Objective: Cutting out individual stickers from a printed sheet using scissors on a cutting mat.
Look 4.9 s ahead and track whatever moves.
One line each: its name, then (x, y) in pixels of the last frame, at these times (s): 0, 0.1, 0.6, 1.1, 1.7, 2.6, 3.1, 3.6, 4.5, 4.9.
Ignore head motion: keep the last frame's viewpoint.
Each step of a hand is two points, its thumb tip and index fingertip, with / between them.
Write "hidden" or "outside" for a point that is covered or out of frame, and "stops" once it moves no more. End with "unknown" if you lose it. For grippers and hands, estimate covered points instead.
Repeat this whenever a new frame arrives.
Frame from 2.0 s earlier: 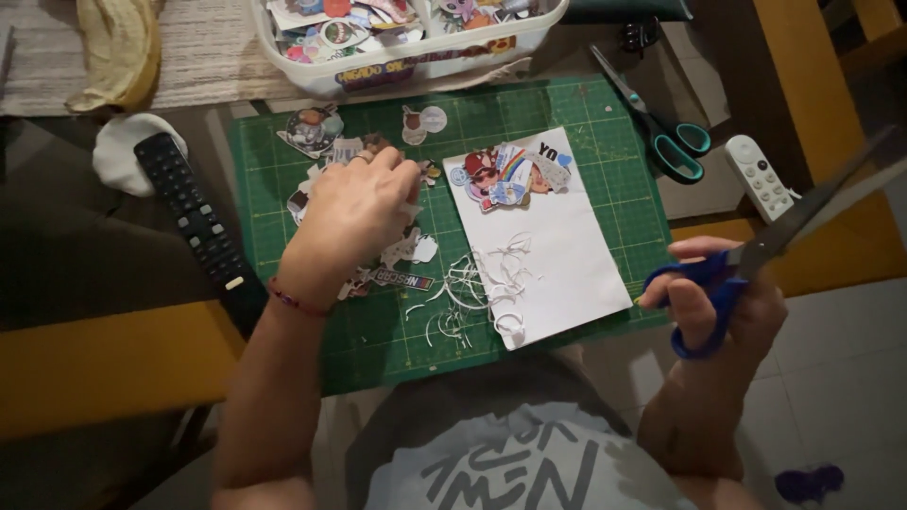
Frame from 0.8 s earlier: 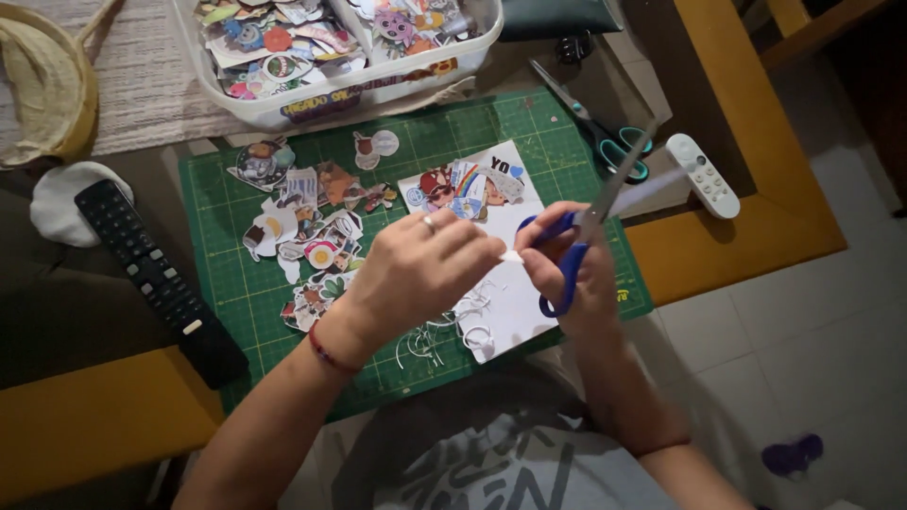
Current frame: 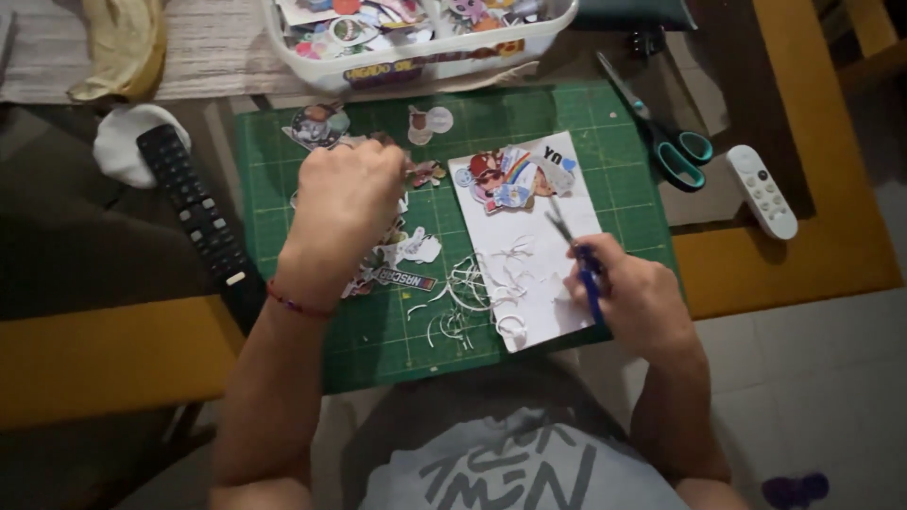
blue-handled scissors: (581, 259) (598, 244) (608, 254) (604, 254) (576, 253) (572, 242) (541, 270) (541, 268) (543, 261) (538, 258)
small dark brown sticker: hidden hidden hidden (463, 191) (502, 215) (534, 205) (531, 198) (534, 198) (540, 189) (534, 189)
left hand: (398, 181)/(389, 180) (408, 204)/(404, 195) (415, 260)/(420, 229) (455, 190)/(446, 197) (493, 211)/(495, 227) (528, 215)/(529, 222) (527, 206)/(526, 211) (526, 205)/(520, 214) (528, 213)/(533, 211) (522, 213)/(521, 218)
right hand: (571, 285)/(576, 251) (575, 272)/(587, 245) (572, 267)/(589, 242) (569, 267)/(583, 245) (540, 286)/(549, 265) (517, 293)/(526, 253) (510, 337)/(513, 293) (512, 333)/(518, 294) (508, 312)/(521, 278) (508, 319)/(516, 284)

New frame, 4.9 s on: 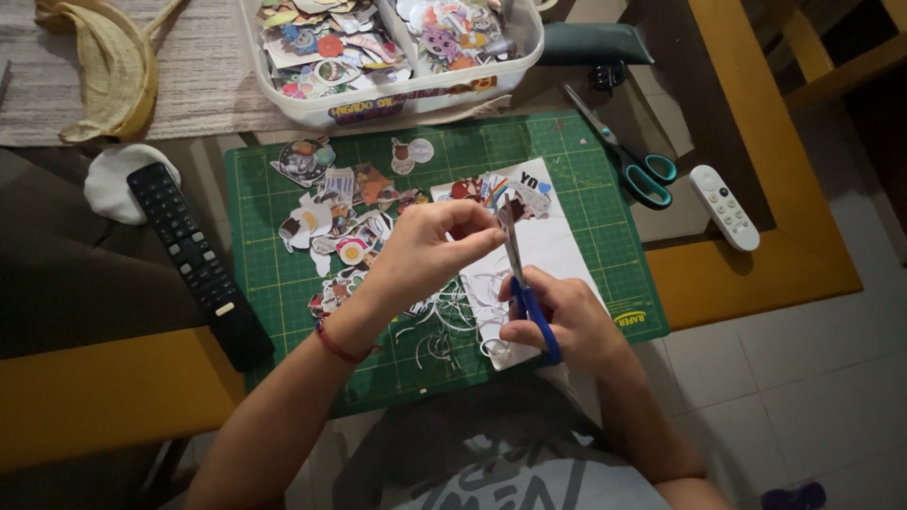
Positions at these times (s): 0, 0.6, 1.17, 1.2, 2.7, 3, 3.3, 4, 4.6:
left hand: (501, 235)/(500, 240) (497, 232)/(498, 237) (493, 220)/(492, 213) (493, 220)/(492, 213) (488, 215)/(509, 188) (487, 211)/(501, 186) (490, 215)/(500, 183) (498, 220)/(501, 179) (502, 218)/(498, 219)
right hand: (493, 337)/(499, 304) (497, 331)/(505, 305) (490, 318)/(510, 294) (490, 316)/(511, 292) (501, 329)/(512, 308) stops

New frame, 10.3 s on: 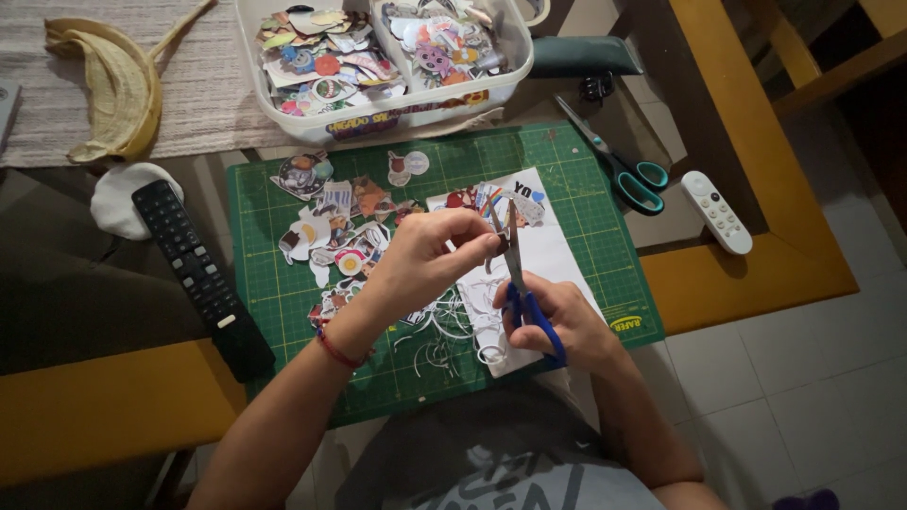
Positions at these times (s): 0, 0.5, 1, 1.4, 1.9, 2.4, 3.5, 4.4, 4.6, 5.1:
small dark brown sticker: (502, 242) (502, 243) (502, 244) (511, 252) (516, 260) (506, 246) (497, 243) (502, 242) (504, 245) (513, 251)
left hand: (498, 237)/(499, 250) (499, 239)/(500, 250) (499, 240)/(498, 251) (508, 250)/(507, 260) (514, 257)/(514, 266) (500, 240)/(504, 248) (494, 227)/(494, 237) (497, 235)/(499, 247) (499, 238)/(500, 249) (507, 253)/(507, 265)

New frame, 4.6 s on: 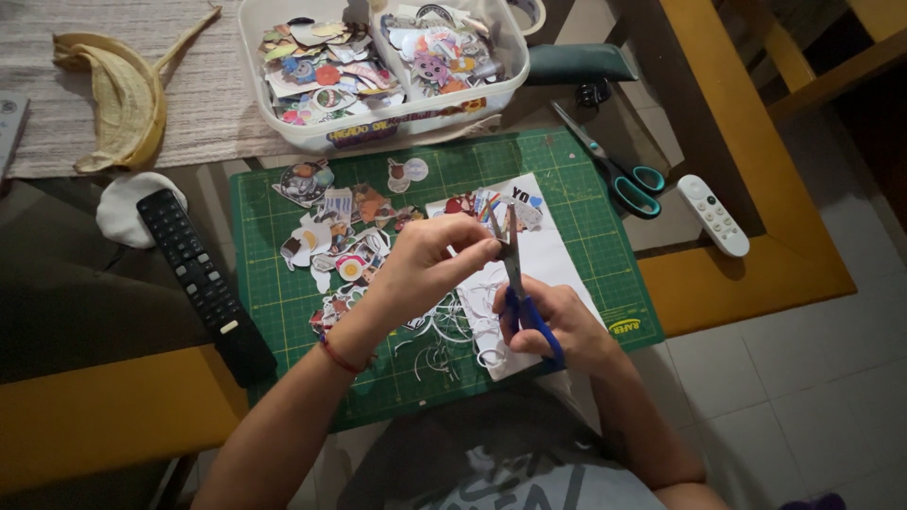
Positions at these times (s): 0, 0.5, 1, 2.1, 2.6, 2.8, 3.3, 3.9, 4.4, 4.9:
left hand: (497, 243)/(498, 253) (505, 258)/(505, 269) (509, 260)/(511, 272) (497, 243)/(496, 246) (492, 238)/(495, 248) (492, 237)/(497, 245) (494, 238)/(499, 246) (493, 236)/(494, 245) (501, 247)/(499, 257) (500, 244)/(496, 257)
right hand: (502, 345)/(494, 313) (511, 348)/(493, 310) (512, 348)/(497, 316) (507, 346)/(504, 322) stops

